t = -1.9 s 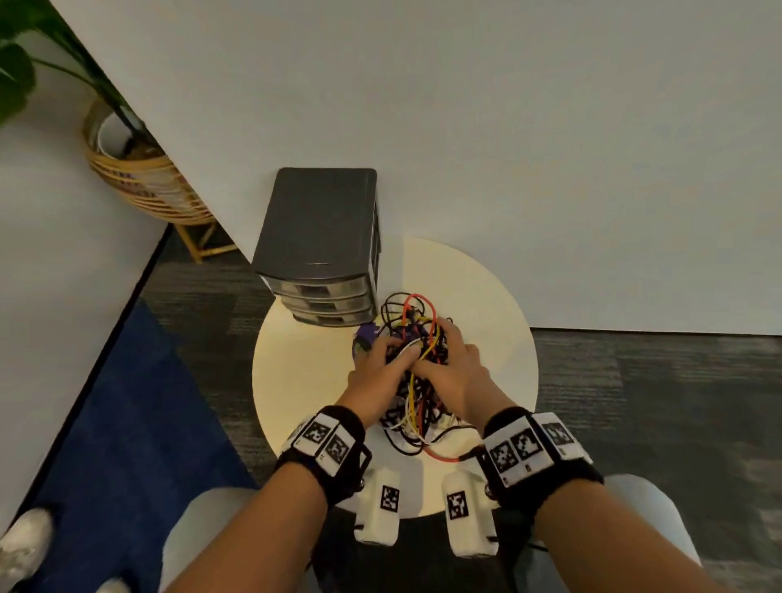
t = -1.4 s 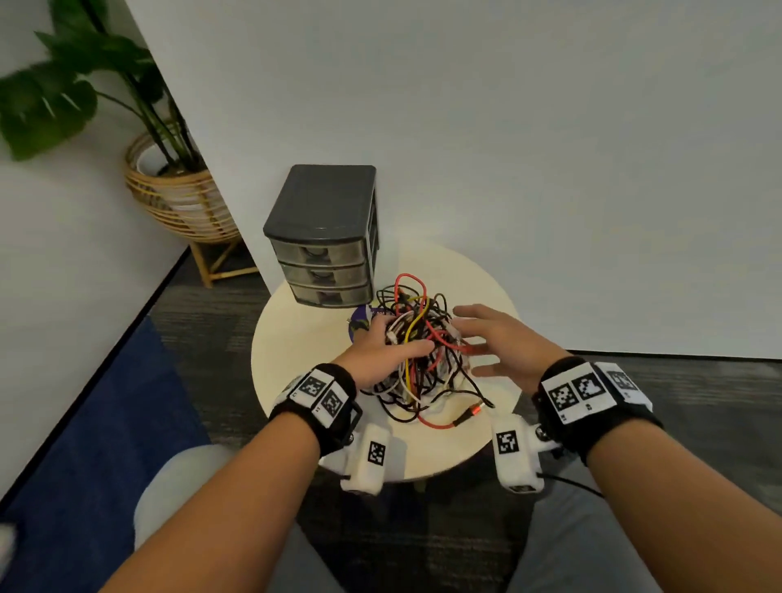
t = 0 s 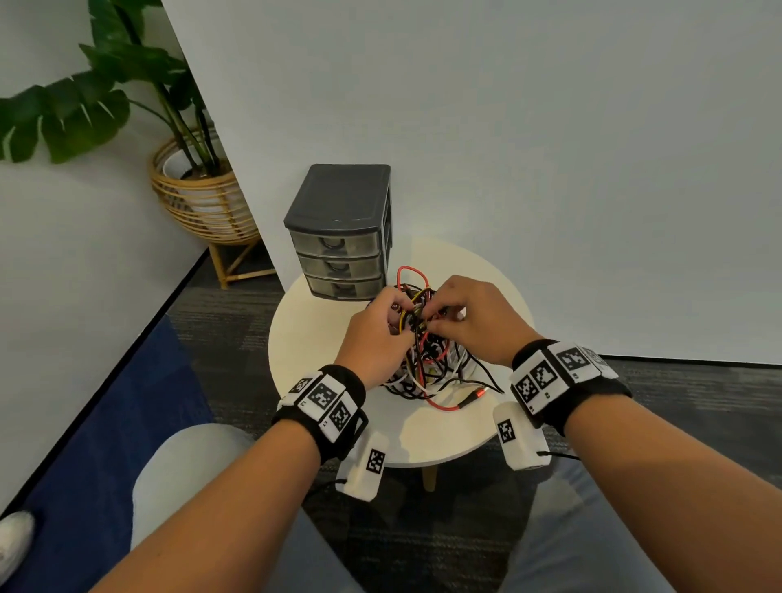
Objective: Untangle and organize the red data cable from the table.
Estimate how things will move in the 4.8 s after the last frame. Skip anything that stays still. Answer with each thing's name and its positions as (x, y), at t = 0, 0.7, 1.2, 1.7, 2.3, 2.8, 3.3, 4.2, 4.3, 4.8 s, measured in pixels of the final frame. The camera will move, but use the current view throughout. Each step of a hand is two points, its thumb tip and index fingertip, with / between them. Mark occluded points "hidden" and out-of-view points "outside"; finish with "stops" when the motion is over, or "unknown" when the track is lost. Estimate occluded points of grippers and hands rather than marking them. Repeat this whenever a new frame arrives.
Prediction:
red data cable: (414, 270) (425, 290) (496, 275) (454, 296) (398, 282) (387, 277) (384, 226) (408, 218) (405, 217) (352, 231)
yellow data cable: (411, 323) (427, 305) (413, 337) (411, 331) (405, 326) (404, 321) (414, 305) (429, 310) (429, 310) (430, 317)
tangled bundle of black and white cables: (425, 348) (428, 349) (427, 347) (426, 345) (413, 344) (407, 348) (409, 349) (403, 354) (403, 354) (406, 361)
left hand: (410, 331)/(415, 312) (421, 303)/(423, 318) (416, 293)/(429, 295) (408, 290)/(400, 268) (383, 253)/(392, 269) (365, 260)/(375, 279) (353, 236)/(392, 263) (382, 147)/(398, 159) (402, 141)/(417, 151) (424, 281)/(437, 285)
right hand: (428, 327)/(424, 322) (444, 279)/(438, 282) (534, 240)/(514, 238) (467, 313)/(475, 294) (461, 312)/(436, 300) (411, 283)/(406, 267) (381, 225)/(403, 257) (438, 250)/(418, 213) (410, 258)/(390, 237) (422, 189)/(407, 221)

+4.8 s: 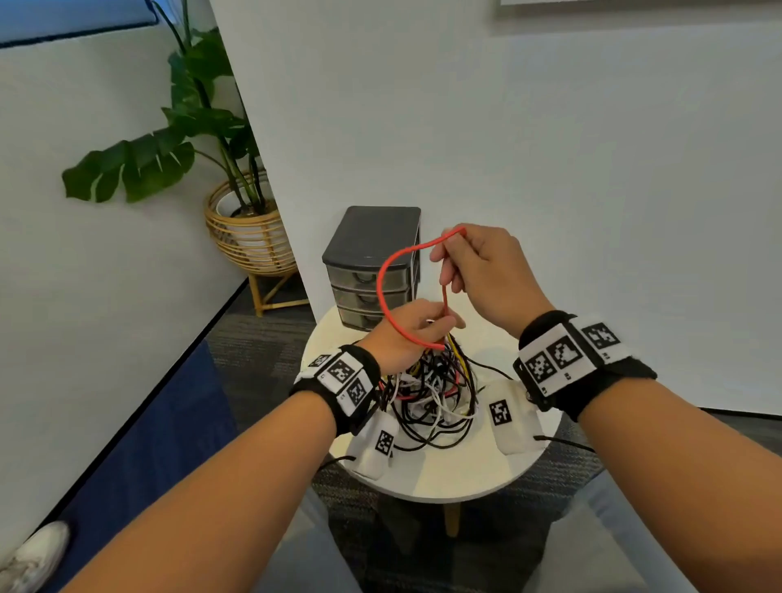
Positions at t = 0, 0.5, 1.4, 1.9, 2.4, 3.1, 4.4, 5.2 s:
red data cable: (385, 269) (440, 252) (434, 301) (429, 299) (445, 308) (448, 302) (437, 302) (441, 279)
yellow data cable: (456, 351) (436, 328) (402, 328) (401, 332) (396, 336) (416, 388) (414, 385) (463, 351)
tangled bundle of black and white cables: (431, 393) (427, 384) (425, 396) (430, 395) (431, 394) (452, 382) (444, 393) (441, 398)
left hand: (450, 317)/(462, 321) (370, 359)/(382, 354) (385, 361)/(385, 363) (388, 350)/(397, 346) (420, 338)/(426, 333) (425, 331)/(428, 354) (428, 320)/(429, 340) (421, 322)/(418, 344)
right hand: (450, 233)/(435, 261) (512, 285)/(508, 296) (404, 383)/(418, 385) (414, 363)/(419, 370) (421, 358)/(429, 363) (460, 300)/(462, 305) (448, 299)/(453, 308) (491, 264)/(476, 271)

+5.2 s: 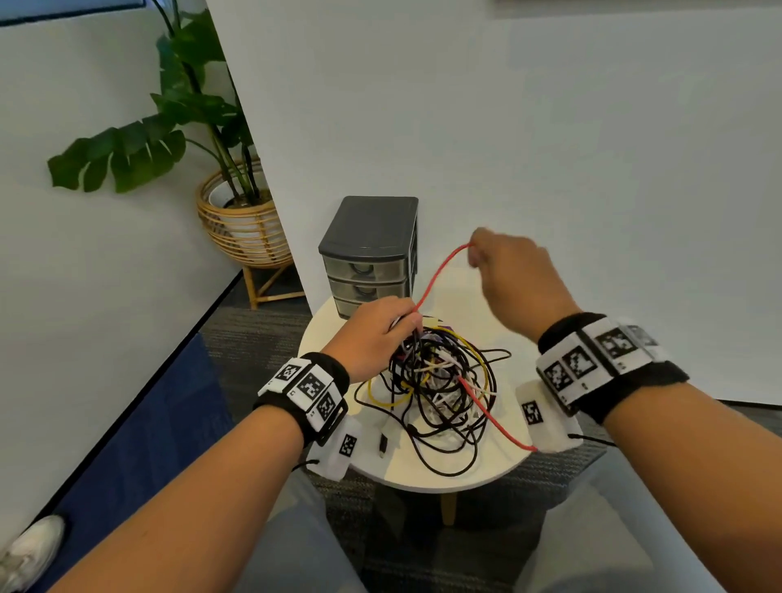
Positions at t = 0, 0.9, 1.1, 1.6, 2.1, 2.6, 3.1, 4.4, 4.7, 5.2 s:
red data cable: (440, 269) (558, 330) (516, 349) (491, 359) (503, 384) (482, 366) (488, 380) (482, 364) (482, 363) (482, 373)
yellow data cable: (462, 341) (454, 353) (453, 351) (450, 348) (439, 343) (430, 338) (425, 339) stops
tangled bundle of black and white cables: (440, 389) (428, 393) (428, 394) (430, 390) (425, 392) (420, 393) (420, 395) (417, 394) stops
left hand: (419, 312)/(417, 334) (419, 343)/(429, 318) (422, 360)/(448, 314) (409, 358)/(406, 278) (406, 356)/(395, 317) (374, 345)/(379, 322) (382, 364)/(376, 350) (421, 358)/(418, 339) (419, 355)/(420, 338) (409, 363)/(424, 329)
right hand: (490, 253)/(475, 261) (543, 235)/(520, 244) (499, 283)/(479, 275) (483, 302)/(469, 280) (492, 356)/(491, 339) (478, 322)/(464, 326) (463, 356)/(460, 355) (467, 314)/(463, 323) (474, 293)/(466, 300) (461, 326)/(455, 305)

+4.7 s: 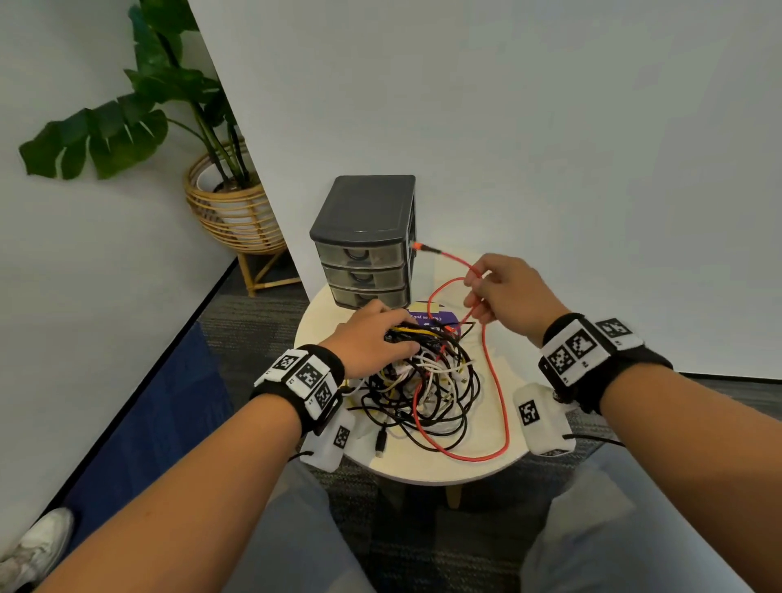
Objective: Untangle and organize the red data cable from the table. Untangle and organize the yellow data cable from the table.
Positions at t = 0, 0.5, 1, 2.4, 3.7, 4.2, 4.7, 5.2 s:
red data cable: (486, 351) (487, 365) (483, 367) (470, 78) (477, 293) (461, 295) (456, 291) (446, 307)
yellow data cable: (415, 331) (421, 331) (458, 367) (420, 343) (421, 332) (423, 331) (413, 329) (403, 329)
left hand: (420, 345)/(421, 327) (409, 354)/(424, 317) (411, 362)/(435, 332) (424, 345)/(422, 351) (410, 346)/(414, 315) (409, 343)/(417, 322) (385, 310)/(396, 301) (361, 349)/(366, 359)
right hand: (477, 277)/(468, 285) (464, 313)/(457, 290) (411, 450)/(441, 443) (502, 84)/(484, 124) (489, 255)/(482, 266) (497, 324)/(482, 306) (524, 343)/(481, 290) (452, 276)/(438, 265)

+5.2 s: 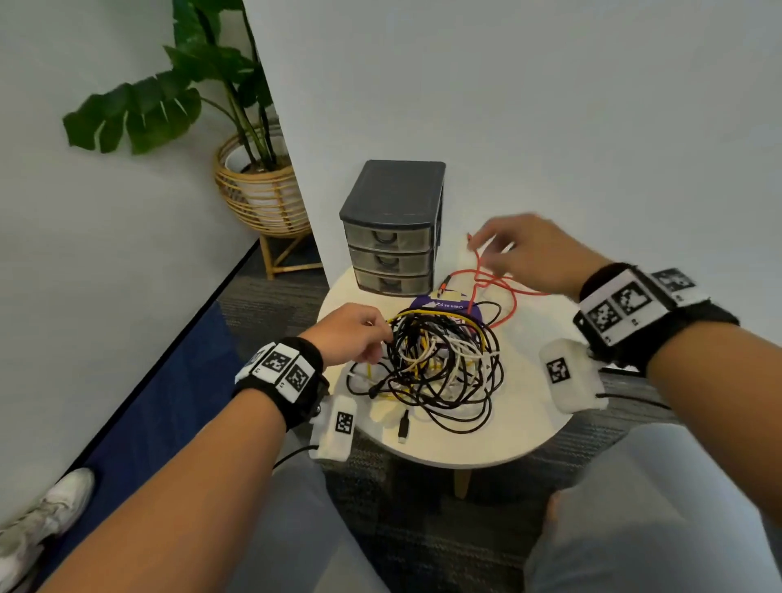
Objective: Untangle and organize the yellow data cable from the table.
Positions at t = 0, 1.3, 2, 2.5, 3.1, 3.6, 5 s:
red data cable: (487, 281) (508, 278) stops
yellow data cable: (428, 313) (405, 283) (415, 285) (396, 290) (414, 291) (423, 292) (446, 274)
tangled bundle of black and white cables: (437, 364) (440, 336) (440, 353) (422, 353) (420, 364) (414, 376) (412, 342)
left hand: (385, 330)/(389, 340) (395, 304)/(406, 299) (400, 286)/(413, 281) (358, 296)/(380, 300) (397, 282)/(394, 293) (410, 272)/(410, 296) (425, 320)/(432, 267)
right hand: (482, 262)/(468, 250) (481, 308)/(473, 292) (420, 339)/(434, 324) (483, 291)/(478, 288) (459, 338)/(459, 343) (452, 350)/(444, 350) (445, 256)/(437, 267)

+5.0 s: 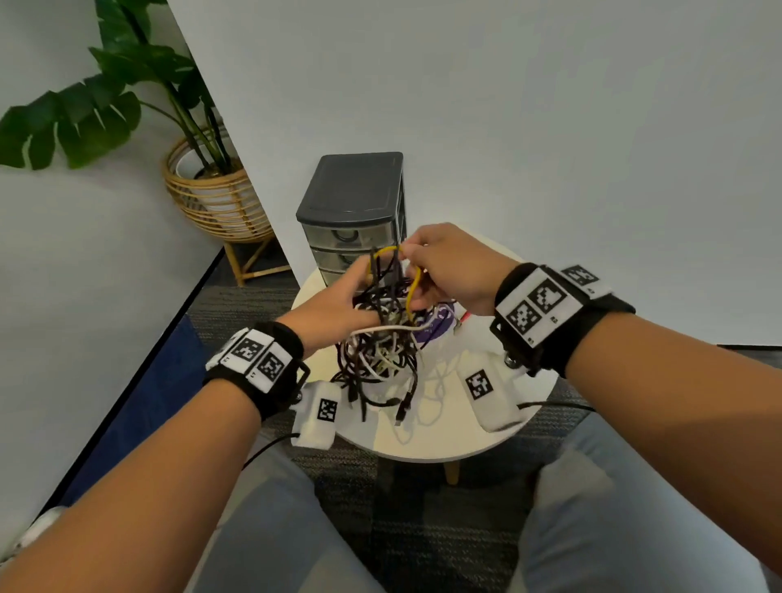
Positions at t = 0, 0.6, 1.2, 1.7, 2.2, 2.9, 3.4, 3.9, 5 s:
yellow data cable: (409, 269) (364, 264) (358, 296) (353, 299) (360, 303) (369, 300) (385, 295) (414, 291) (414, 278)
tangled bundle of black and white cables: (381, 342) (379, 334) (373, 331) (378, 337) (382, 342) (391, 342) (394, 337) (407, 347) (412, 355)
left hand: (393, 317)/(396, 263) (389, 315)/(378, 255) (372, 319)/(362, 273) (368, 336)/(375, 304) (375, 339)/(383, 298) (384, 338)/(391, 296) (395, 343)/(394, 294) (421, 358)/(423, 304) (407, 343)/(407, 278)
right hand: (406, 251)/(399, 263) (381, 248)/(373, 258) (407, 354)/(417, 355) (404, 345)/(422, 355) (401, 343)/(402, 355) (413, 337)/(406, 338) (451, 344)/(458, 358) (409, 318)/(416, 324) (410, 328)/(422, 335)

